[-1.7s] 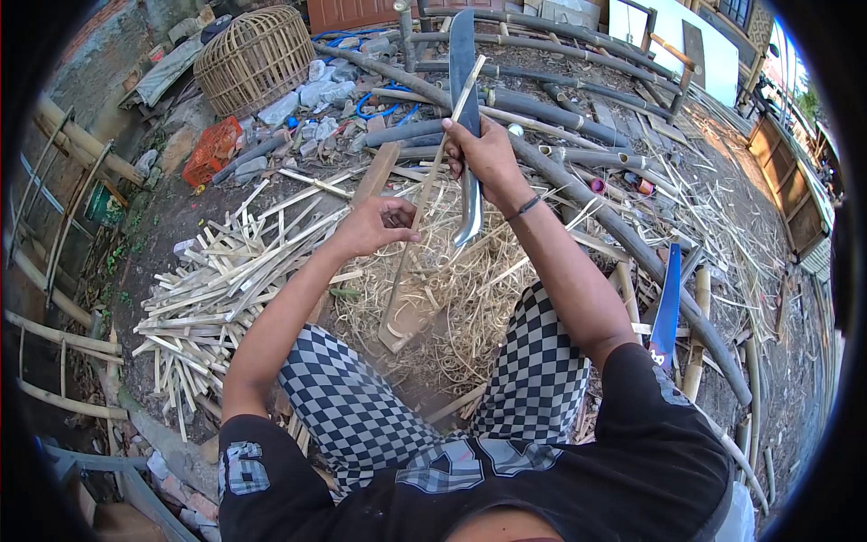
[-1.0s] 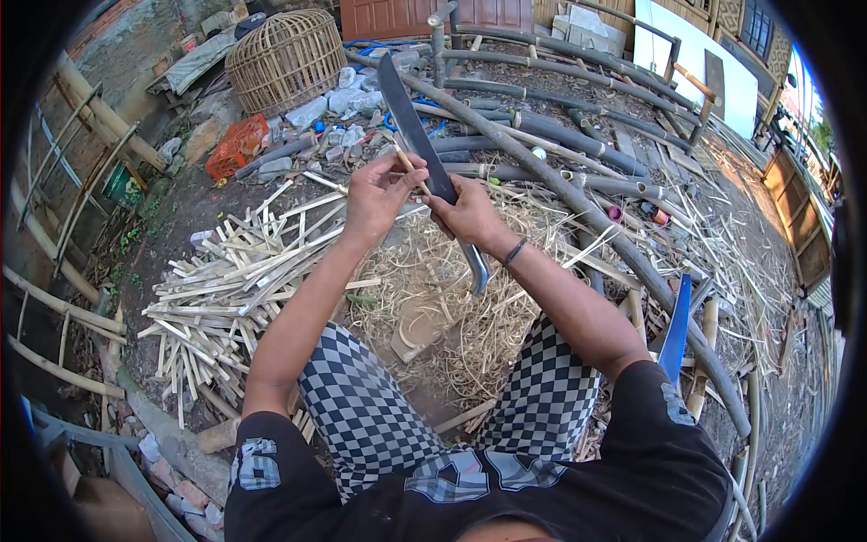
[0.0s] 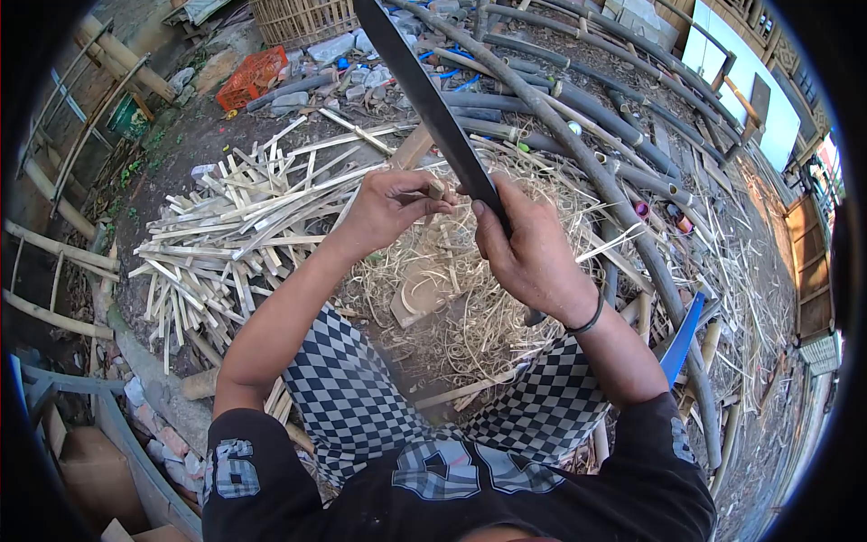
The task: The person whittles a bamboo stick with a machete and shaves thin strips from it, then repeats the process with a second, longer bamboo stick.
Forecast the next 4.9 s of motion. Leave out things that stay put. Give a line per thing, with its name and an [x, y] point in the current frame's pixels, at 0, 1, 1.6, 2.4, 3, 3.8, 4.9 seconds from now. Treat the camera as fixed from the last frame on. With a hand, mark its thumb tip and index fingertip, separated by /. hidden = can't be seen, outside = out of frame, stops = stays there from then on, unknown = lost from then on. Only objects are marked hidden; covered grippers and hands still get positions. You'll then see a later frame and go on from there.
steel machete: [444, 129] [447, 143] [450, 140] [455, 137] [451, 138] [454, 139] [464, 136]
thin bamboo stick: [439, 206] [448, 214] [450, 215] [447, 210] [447, 212] [450, 211] [463, 206]
left hand: [441, 201]/[447, 194] [463, 210]/[465, 202] [466, 209]/[461, 201] [462, 206]/[461, 198] [463, 207]/[462, 198] [462, 201]/[467, 192] [462, 197]/[471, 188]
right hand: [482, 206]/[480, 193] [480, 214]/[478, 191] [485, 207]/[480, 178] [482, 203]/[473, 187] [482, 205]/[473, 188] [486, 207]/[484, 183] [490, 194]/[490, 174]

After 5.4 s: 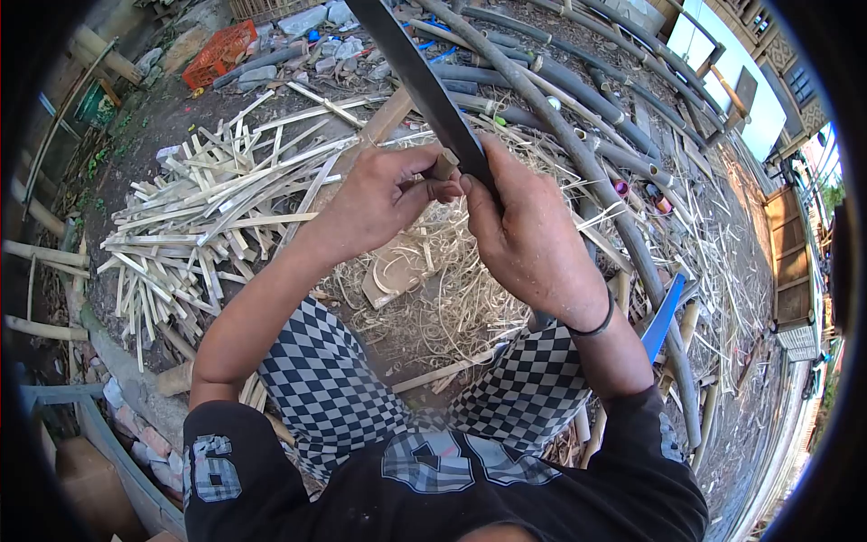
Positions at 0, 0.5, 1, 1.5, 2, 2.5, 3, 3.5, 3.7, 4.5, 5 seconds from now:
steel machete: [438, 111] [437, 136] [448, 119] [430, 126] [439, 142] [429, 154] [416, 156] [427, 144] [472, 130] [465, 128] [454, 128]
thin bamboo stick: [435, 186] [422, 192] [433, 188] [428, 191] [425, 195] [425, 202] [416, 195] [421, 195] [405, 195] [394, 190] [411, 196]
left hand: [438, 179]/[445, 169] [432, 189]/[442, 181] [445, 169]/[455, 159] [438, 171]/[446, 165] [431, 184]/[443, 181] [439, 198]/[440, 187] [425, 203]/[430, 196] [428, 205]/[428, 202] [416, 192]/[421, 196] [400, 149]/[395, 118] [403, 167]/[401, 152]
right hand: [471, 185]/[467, 151] [445, 189]/[430, 180] [481, 168]/[465, 141] [457, 179]/[443, 158] [452, 196]/[440, 188] [449, 202]/[432, 190] [438, 198]/[425, 186] [448, 194]/[431, 154] [481, 179]/[480, 134] [468, 182]/[470, 148] [463, 185]/[457, 155]

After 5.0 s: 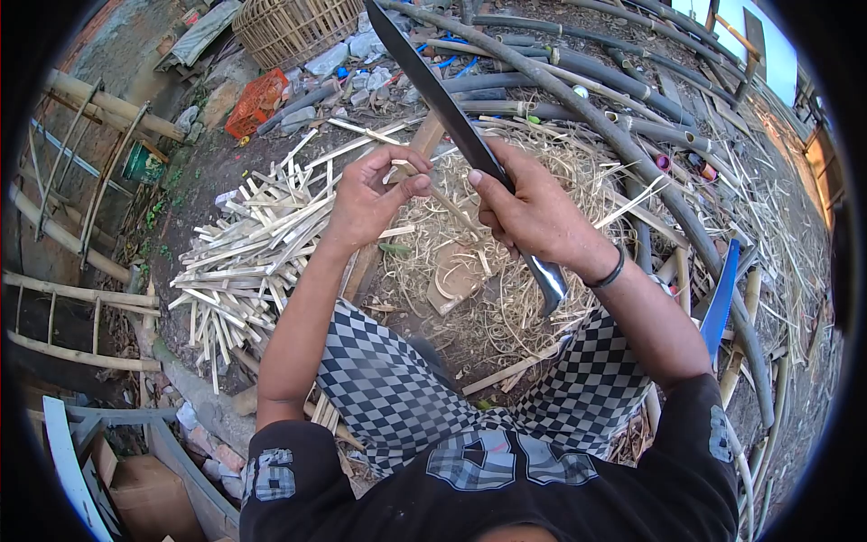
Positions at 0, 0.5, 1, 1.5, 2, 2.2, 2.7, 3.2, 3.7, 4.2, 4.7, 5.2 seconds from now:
steel machete: [461, 131] [453, 134] [438, 134] [435, 130] [438, 131] [436, 132] [436, 131] [437, 136] [437, 137] [433, 148] [435, 144] [423, 145]
left hand: [428, 174]/[425, 161] [428, 169]/[437, 153] [442, 178]/[440, 167] [449, 177]/[446, 160] [449, 176]/[445, 161] [450, 176]/[446, 158] [451, 177]/[447, 159] [456, 187]/[447, 188] [454, 179]/[450, 180] [447, 185]/[444, 181] [423, 161]/[414, 139] [414, 160]/[412, 142]
right hand: [476, 177]/[471, 154] [470, 175]/[459, 150] [472, 188]/[453, 166] [469, 187]/[452, 163] [468, 188]/[452, 167] [467, 187]/[452, 168] [468, 187]/[452, 165] [470, 188]/[458, 169] [468, 187]/[451, 170] [468, 194]/[446, 163] [474, 181]/[448, 145] [485, 188]/[460, 151]

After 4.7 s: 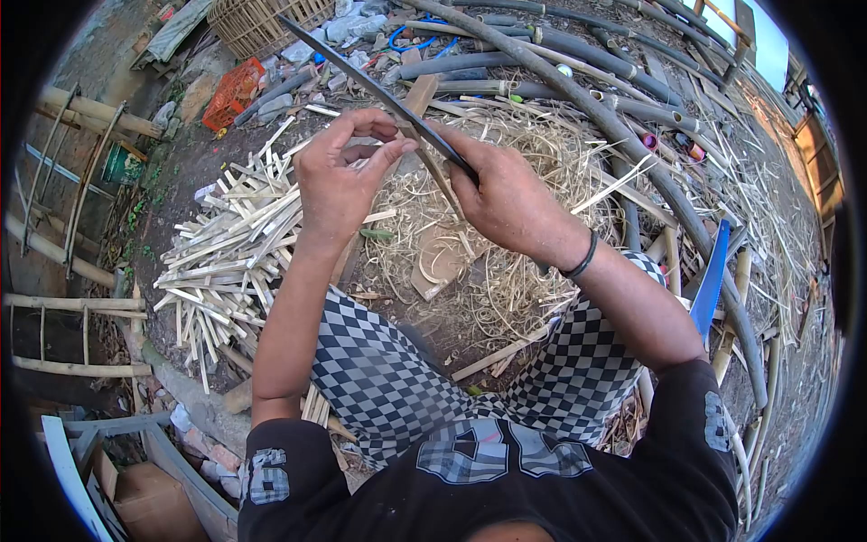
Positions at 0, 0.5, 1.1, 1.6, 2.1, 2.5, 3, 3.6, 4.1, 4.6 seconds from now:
steel machete: [413, 122] [400, 124] [409, 130] [452, 114] [506, 123] [550, 114] [611, 93] [627, 59] [643, 68] [607, 56]
thin bamboo stick: [432, 168] [432, 175] [436, 176] [420, 174] [379, 163] [367, 97] [421, 66] [448, 57] [479, 60] [534, 102]
left hand: [400, 142]/[390, 119] [391, 140]/[388, 121] [398, 150]/[402, 126] [390, 140]/[384, 113] [302, 111]/[301, 100] [205, 151]/[204, 138] [226, 147]/[225, 137] [261, 137]/[264, 130] [286, 132]/[296, 129] [364, 124]/[359, 109]
right hand: [455, 160]/[427, 123] [467, 168]/[440, 129] [457, 167]/[430, 138] [486, 143]/[484, 106] [486, 120]/[483, 124] [528, 92]/[525, 101] [596, 52]/[606, 57] [610, 35]/[593, 30] [623, 29]/[612, 44] [564, 44]/[572, 61]

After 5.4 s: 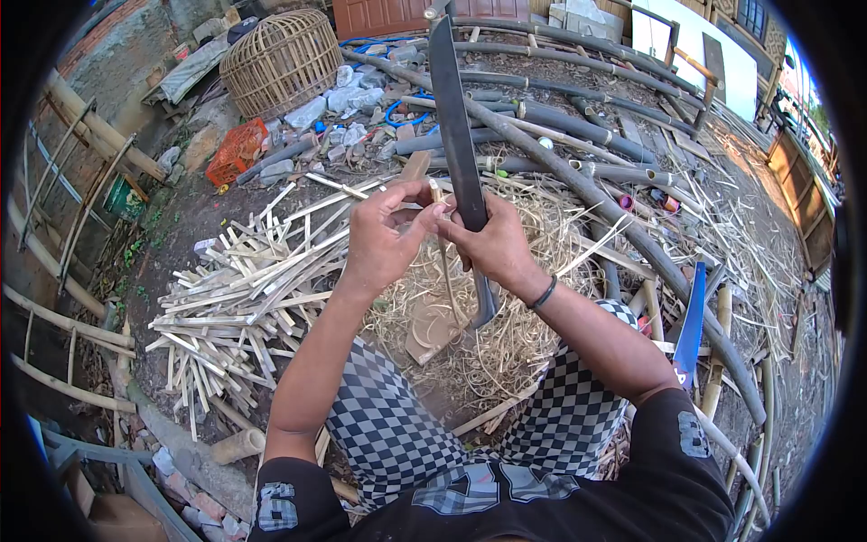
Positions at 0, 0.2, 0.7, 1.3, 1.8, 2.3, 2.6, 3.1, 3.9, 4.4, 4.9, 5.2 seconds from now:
steel machete: [462, 165] [471, 163] [439, 166] [439, 169] [444, 173] [444, 182] [451, 182] [450, 180] [442, 193] [440, 190] [426, 179] [443, 214]
left hand: [437, 207]/[431, 183] [421, 209]/[416, 187] [437, 225]/[435, 201] [439, 227]/[439, 204] [442, 224]/[446, 207] [457, 243]/[457, 240] [460, 236]/[459, 236] [457, 234]/[451, 231] [440, 240]/[441, 231] [455, 236]/[445, 228] [447, 228]/[441, 223] [441, 235]/[441, 221]
right hand: [440, 218]/[452, 214] [460, 209]/[453, 201] [467, 222]/[457, 201] [466, 223]/[456, 206] [467, 224]/[456, 201] [475, 232]/[464, 203] [480, 234]/[468, 201] [473, 226]/[463, 200] [465, 241]/[443, 236] [470, 228]/[455, 206] [466, 223]/[454, 192] [456, 245]/[434, 215]

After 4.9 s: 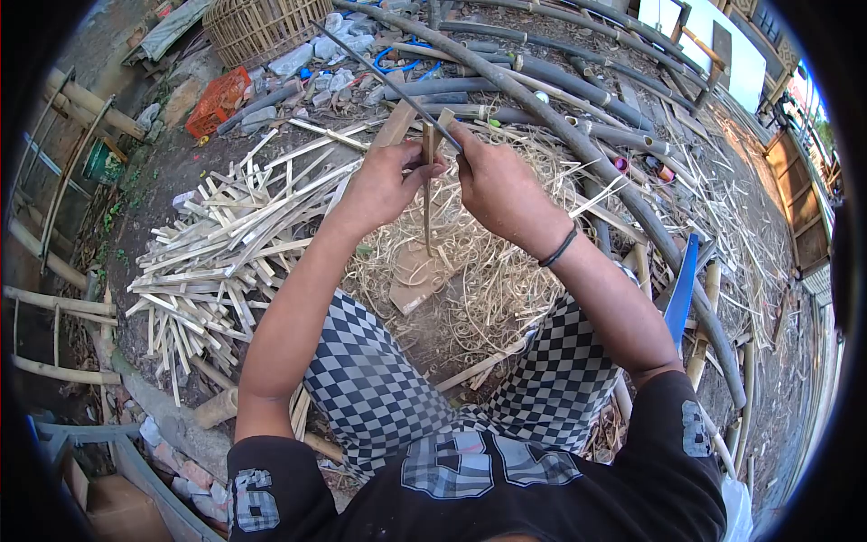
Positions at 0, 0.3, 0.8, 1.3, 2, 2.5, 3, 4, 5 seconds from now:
steel machete: [420, 111] [438, 151] [455, 133] [449, 131] [427, 144] [427, 165] [404, 167] [403, 156] [456, 260]
thin bamboo stick: [427, 190] [424, 191] [437, 175] [430, 172] [418, 181] [415, 186] [400, 190] [399, 186] [389, 192]
left hand: [441, 166]/[434, 162] [433, 174]/[434, 160] [469, 112]/[461, 105] [453, 94]/[447, 88] [431, 104]/[429, 100] [430, 105]/[425, 109] [403, 113]/[400, 111] [409, 106]/[421, 91] [384, 111]/[396, 103]
right hand: [463, 162]/[451, 127] [451, 184]/[427, 151] [461, 153]/[466, 157] [454, 148]/[487, 174] [448, 170]/[472, 185] [434, 183]/[457, 198] [424, 175]/[441, 183] [408, 174]/[422, 183] [474, 272]/[474, 268]

